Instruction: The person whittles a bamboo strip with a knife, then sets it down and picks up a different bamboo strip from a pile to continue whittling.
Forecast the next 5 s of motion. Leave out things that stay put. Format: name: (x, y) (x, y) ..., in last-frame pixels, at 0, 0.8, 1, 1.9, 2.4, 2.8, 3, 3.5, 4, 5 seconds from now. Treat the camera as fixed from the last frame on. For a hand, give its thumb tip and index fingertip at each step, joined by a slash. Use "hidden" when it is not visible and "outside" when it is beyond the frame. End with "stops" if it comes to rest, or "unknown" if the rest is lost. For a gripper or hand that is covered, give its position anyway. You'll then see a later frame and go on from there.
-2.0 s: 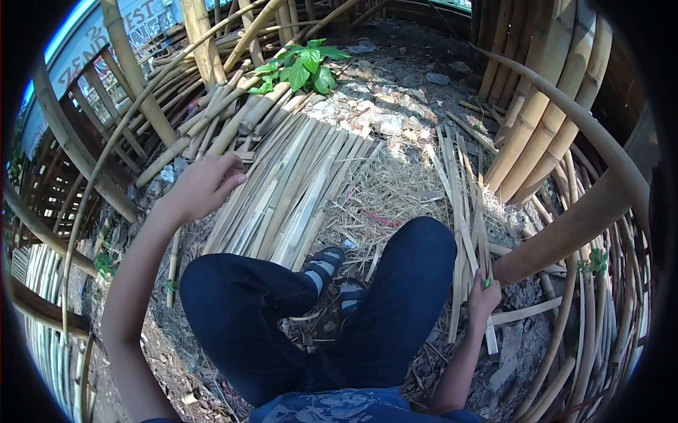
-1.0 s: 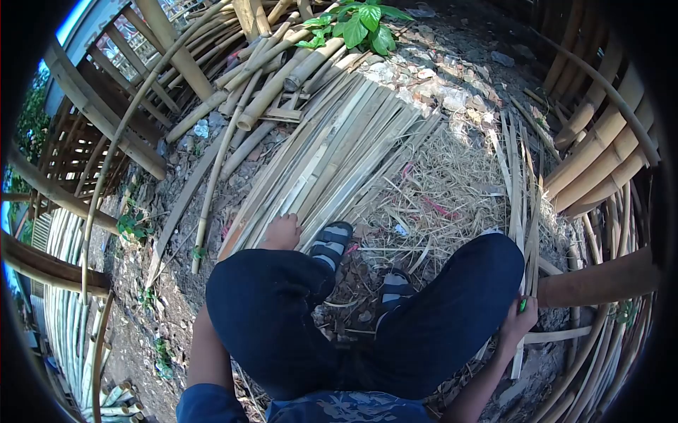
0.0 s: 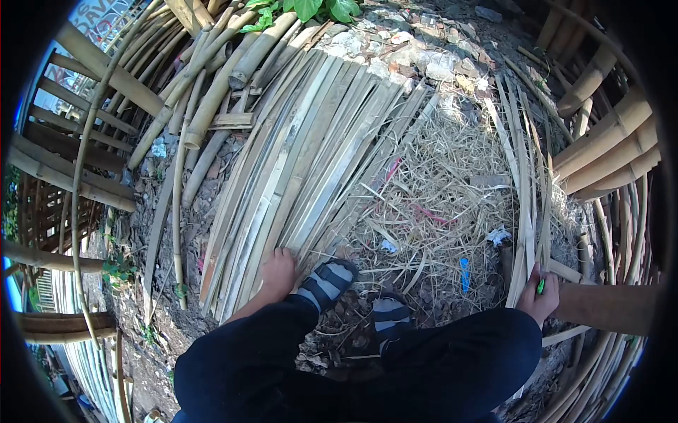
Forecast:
knife with green handle: (541, 283) (482, 272) (476, 271) (476, 269) (476, 269) (474, 269) (472, 269) (472, 270) (473, 270) (466, 266)
flat tan bamboo strip: hidden hidden hidden (313, 214) (279, 196) (284, 197) (285, 196) (293, 176) (285, 186) (289, 225)
left hand: (295, 260)/(287, 256) (310, 270)/(304, 262) (309, 267)/(297, 260) (288, 266)/(283, 265) (257, 225)/(254, 225) (257, 228)/(254, 229) (257, 230)/(254, 231) (257, 218)/(259, 229) (245, 203)/(261, 227) (265, 196)/(280, 224)
right hand: (537, 269)/(539, 278) (475, 266)/(481, 272) (467, 265)/(473, 271) (466, 259)/(472, 271) (466, 259)/(470, 271) (465, 261)/(470, 270) (464, 264)/(469, 270) (464, 268)/(470, 271) (465, 265)/(471, 271) (457, 256)/(464, 270)

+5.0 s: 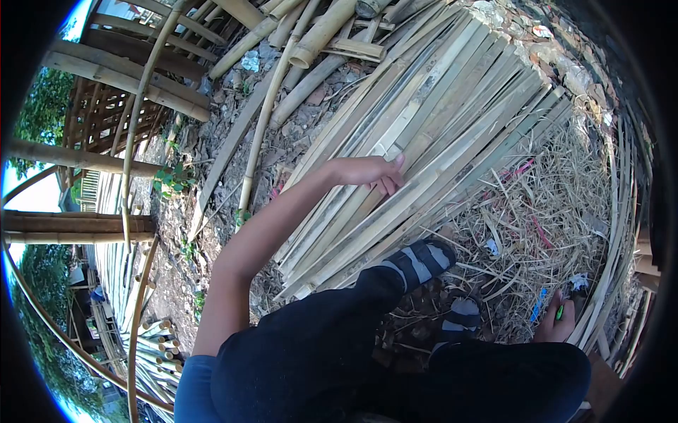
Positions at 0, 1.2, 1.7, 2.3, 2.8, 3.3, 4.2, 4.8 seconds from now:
wide bamboo strip with white inner face: (393, 134) (385, 140) (375, 130) (366, 137) stops
narrow pale bamboo strip: hidden hidden hidden (410, 145) (415, 138) (410, 140) (390, 148) (392, 146)
left hand: (402, 148)/(399, 184) (354, 188)/(345, 176) (343, 171)/(337, 166) (379, 197)/(375, 191) (379, 209)/(382, 191) (372, 203)/(378, 188) (360, 177)/(359, 174) (365, 185)/(363, 184)

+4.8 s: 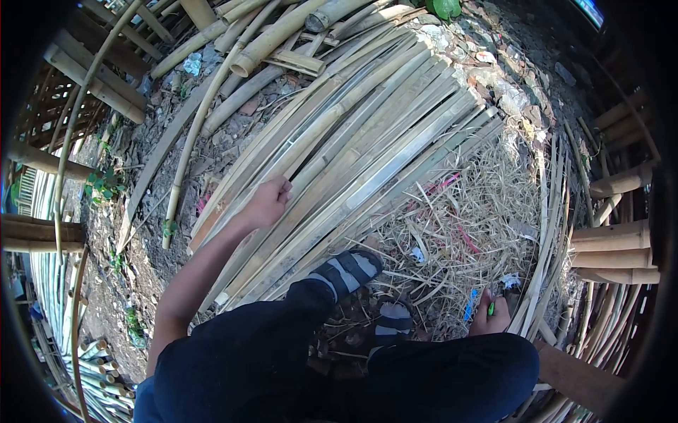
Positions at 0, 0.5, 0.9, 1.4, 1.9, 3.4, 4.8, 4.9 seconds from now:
bunch of bamboo strips: (275, 132) (275, 132) (275, 132) (275, 132) (275, 132) (279, 140) (282, 181) (282, 181)
left hand: (291, 197)/(290, 196) (326, 235)/(326, 224) (314, 219)/(306, 204) (324, 234)/(318, 215) (325, 231)/(320, 218) (252, 147)/(250, 163) (255, 185)/(242, 178) (256, 184)/(243, 178)

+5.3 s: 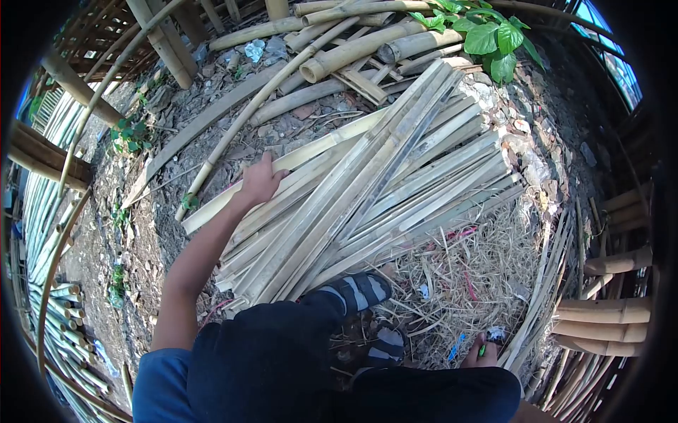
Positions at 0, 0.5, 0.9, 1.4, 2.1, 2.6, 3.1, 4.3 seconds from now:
long cream bamboo strip: (307, 152) (292, 134) (301, 155) (310, 167) stops
left hand: (287, 171)/(271, 162) (261, 149)/(263, 141) (267, 178)/(271, 169) (273, 188)/(272, 171) (303, 227)/(294, 216) (291, 202)/(285, 201) (288, 201)/(280, 201) (293, 216)/(290, 210)

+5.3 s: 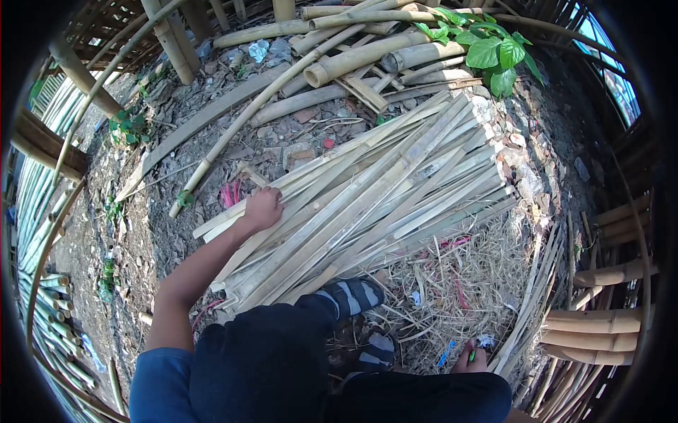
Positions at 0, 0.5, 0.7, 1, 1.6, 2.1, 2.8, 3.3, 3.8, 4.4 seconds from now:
left hand: (283, 206)/(279, 199) (265, 192)/(264, 185) (257, 182)/(258, 178) (258, 180)/(256, 176) (261, 197)/(265, 191) (283, 215)/(276, 201) (282, 207)/(281, 206) (281, 206)/(271, 188) (271, 200)/(269, 197) (275, 216)/(279, 205)

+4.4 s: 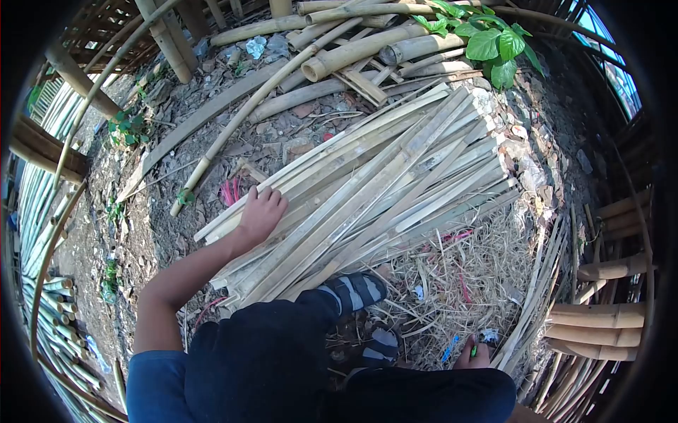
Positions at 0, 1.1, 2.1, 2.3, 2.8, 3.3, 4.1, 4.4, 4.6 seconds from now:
knife with green handle: (474, 348) (476, 349) (476, 349) (476, 349) hidden hidden hidden (620, 279) (588, 273)
long cream bamboo strip: (307, 160) (299, 161) (261, 137) (284, 133) (319, 157) (353, 146) (619, 221) (619, 248) (612, 227)
left hand: (275, 212)/(279, 201) (259, 190)/(264, 178) (234, 152)/(234, 134) (233, 160)/(228, 150) (228, 218)/(223, 209) (250, 253)/(234, 261) (648, 238)/(594, 296) (635, 271)/(580, 319) (603, 274)/(580, 308)
right hand: (470, 339)/(469, 351) (474, 339)/(473, 352) (470, 325)/(469, 342) (488, 351)/(481, 366) (497, 339)/(486, 351) (509, 323)/(494, 332) unknown

